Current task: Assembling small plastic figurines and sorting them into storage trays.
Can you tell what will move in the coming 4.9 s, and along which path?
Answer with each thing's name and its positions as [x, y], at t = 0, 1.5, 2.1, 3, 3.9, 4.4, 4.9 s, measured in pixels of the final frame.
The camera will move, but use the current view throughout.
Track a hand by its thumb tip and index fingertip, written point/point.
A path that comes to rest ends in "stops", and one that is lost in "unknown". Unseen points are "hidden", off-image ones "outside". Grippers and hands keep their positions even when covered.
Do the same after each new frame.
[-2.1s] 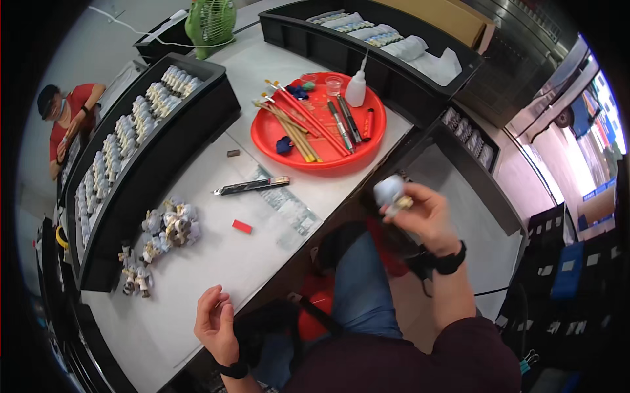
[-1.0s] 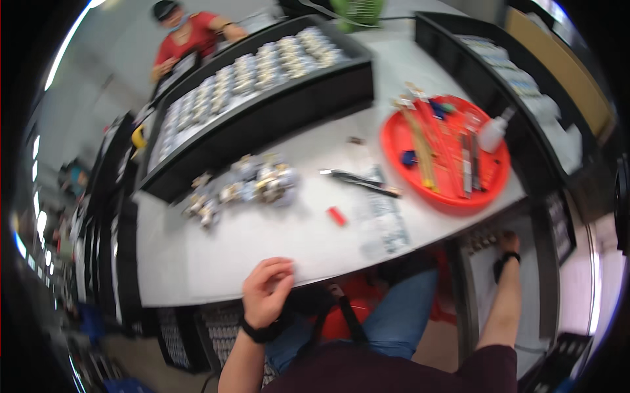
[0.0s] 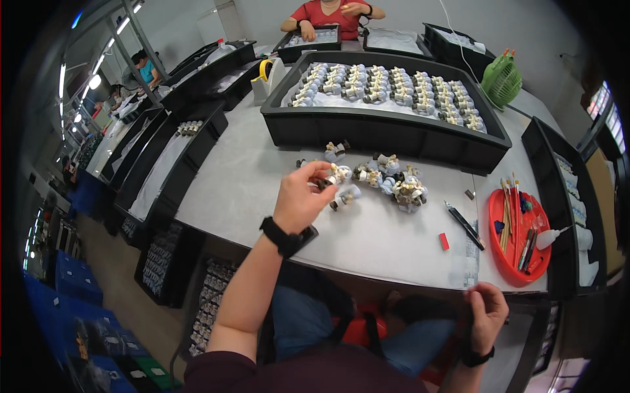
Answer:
blue-haired plastic figurine: [335, 176] [392, 265] [393, 269] [390, 270] [395, 282] [504, 302] [515, 316]
blue-haired plastic figurine: [345, 196] [345, 196] [345, 196] [345, 196] [345, 196] [352, 210] [358, 223]
left hand: [334, 187]/[331, 168] [378, 255]/[385, 244] [377, 262]/[386, 249] [375, 264]/[386, 250] [383, 279]/[393, 263] [371, 223]/[378, 203] [367, 228]/[375, 208]
right hand: [474, 294]/[478, 285] [402, 285]/[405, 267] [395, 293]/[409, 271] [390, 295]/[408, 270] [404, 291]/[407, 274] [498, 310]/[503, 298] [511, 323]/[516, 323]

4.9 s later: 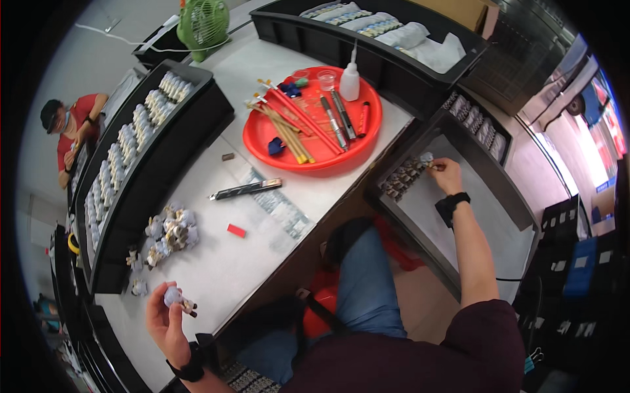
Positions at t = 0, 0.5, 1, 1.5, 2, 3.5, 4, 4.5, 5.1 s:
blue-haired plastic figurine: [178, 300] [191, 324] [194, 317] [185, 329] [212, 311] [216, 308] [217, 311] [215, 311] [222, 310]
left hand: [178, 303]/[167, 284] [188, 326]/[176, 310] [187, 321]/[177, 304] [168, 335]/[168, 314] [194, 312]/[204, 286] [205, 308]/[206, 287] [205, 306]/[209, 290] [207, 310]/[205, 289] [214, 312]/[214, 290]
right hand: [428, 170]/[434, 163] [426, 160]/[430, 158] [425, 164]/[426, 160] [433, 145]/[433, 141] [237, 317]/[231, 300] [240, 320]/[234, 299] [238, 320]/[233, 298] [239, 321]/[235, 298] [243, 329]/[237, 300]

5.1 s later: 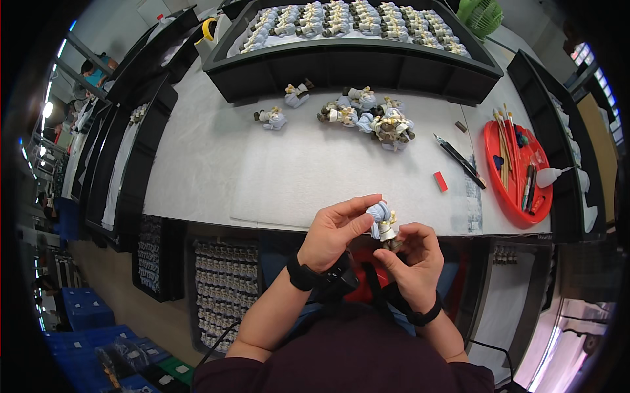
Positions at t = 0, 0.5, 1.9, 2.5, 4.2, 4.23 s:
blue-haired plastic figurine: [385, 224] [410, 246] hidden hidden hidden hidden
blue-haired plastic figurine: [271, 118] [271, 118] [271, 118] [273, 117] [392, 220] [393, 221]
left hand: [368, 216]/[379, 198] [386, 251]/[403, 227] [389, 237]/[397, 225] [269, 129]/[281, 111] [382, 226]/[387, 200] [383, 224]/[388, 200]
right hand: [379, 254]/[402, 228] [418, 264]/[420, 238] [525, 276]/[530, 269] [525, 254]/[527, 245] [405, 228]/[389, 220] [405, 228]/[389, 220]

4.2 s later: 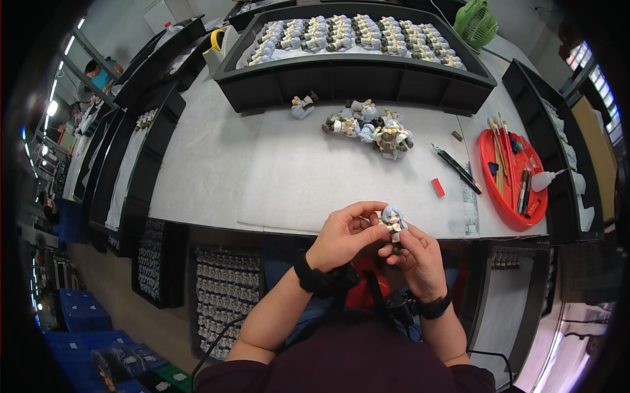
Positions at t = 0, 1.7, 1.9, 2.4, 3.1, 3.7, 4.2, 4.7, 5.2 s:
blue-haired plastic figurine: [393, 225] [382, 229] [382, 229] [382, 230] [384, 224] [383, 224] [379, 226] [473, 250] [535, 267]
left hand: [383, 228]/[388, 207] [372, 204]/[373, 213] [373, 204]/[373, 215] [375, 209]/[373, 214] [372, 219]/[381, 201] [370, 217]/[376, 197] [367, 219]/[375, 201] [389, 242]/[405, 223] [383, 224]/[388, 215]
right hand: [405, 232]/[389, 225] [415, 229]/[391, 237] [415, 228]/[390, 238] [415, 229]/[391, 239] [390, 249]/[406, 225] [385, 252]/[406, 224] [388, 253]/[404, 228] [448, 266]/[451, 242] [527, 270]/[532, 270]

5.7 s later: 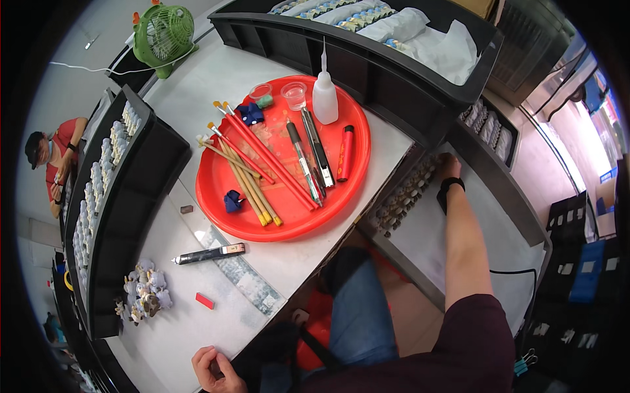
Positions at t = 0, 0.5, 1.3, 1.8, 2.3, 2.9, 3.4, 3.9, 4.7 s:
blue-haired plastic figurine: [152, 291] [152, 291] [152, 291] [152, 291] [152, 291] [155, 282] [191, 366] [205, 364] [208, 364]
left hand: [220, 355]/[212, 351] [217, 356]/[212, 350] [217, 355]/[213, 351] [219, 353]/[215, 350] [221, 356]/[213, 347] [159, 299]/[156, 282] [198, 380]/[177, 360] [188, 371]/[186, 354] [188, 369]/[189, 357]
right hand: [436, 160]/[439, 156] [432, 172]/[429, 164] [414, 204]/[410, 186] [433, 173]/[433, 160] [435, 175]/[434, 160] [307, 311]/[293, 289] [211, 381]/[195, 363] [221, 376]/[218, 364] [226, 376]/[222, 362]

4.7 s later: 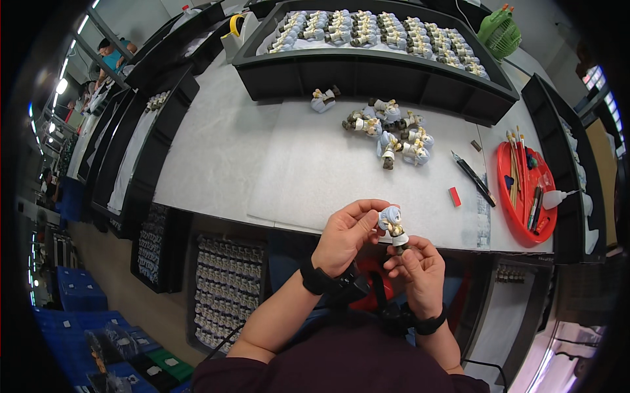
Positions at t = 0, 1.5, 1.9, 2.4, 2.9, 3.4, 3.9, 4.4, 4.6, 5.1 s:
blue-haired plastic figurine: [393, 228] [396, 230] [398, 234] [421, 245] [538, 285] [524, 282] hidden hidden hidden hidden
large gray tray with white liner: [508, 320] [508, 320] [508, 320] [508, 320] [508, 320] [508, 320] [508, 320] [508, 320] [507, 332] [505, 334]
left hand: [373, 212]/[386, 206] [379, 218]/[390, 207] [381, 221]/[393, 209] [406, 248]/[420, 231] [418, 239]/[431, 223] [429, 236]/[430, 222] [428, 234]/[429, 222] [443, 236]/[439, 223] [442, 237]/[439, 224] [437, 238]/[439, 226]
right hand: [407, 252]/[404, 239] [405, 257]/[410, 241] [394, 262]/[414, 241] [422, 262]/[433, 240] [532, 287]/[537, 286] [523, 282]/[526, 281] [524, 282]/[529, 279] [477, 377]/[491, 378] outside outside

